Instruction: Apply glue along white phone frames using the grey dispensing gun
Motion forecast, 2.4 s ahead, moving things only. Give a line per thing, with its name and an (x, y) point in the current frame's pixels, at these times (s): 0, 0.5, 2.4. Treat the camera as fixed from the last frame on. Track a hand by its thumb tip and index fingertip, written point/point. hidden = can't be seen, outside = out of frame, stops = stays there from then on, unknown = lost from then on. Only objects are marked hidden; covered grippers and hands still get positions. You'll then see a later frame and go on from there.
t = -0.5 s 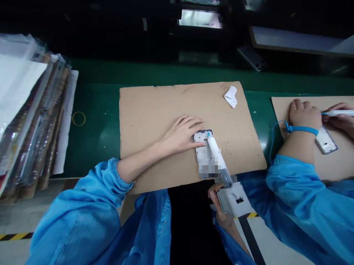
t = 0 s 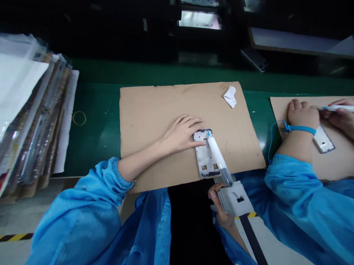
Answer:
white phone frame: (206, 155) (206, 155) (210, 93)
grey glue dispensing gun: hidden (238, 196) (283, 135)
left hand: (205, 145)/(204, 131) (205, 145)/(204, 131) (207, 139)/(209, 112)

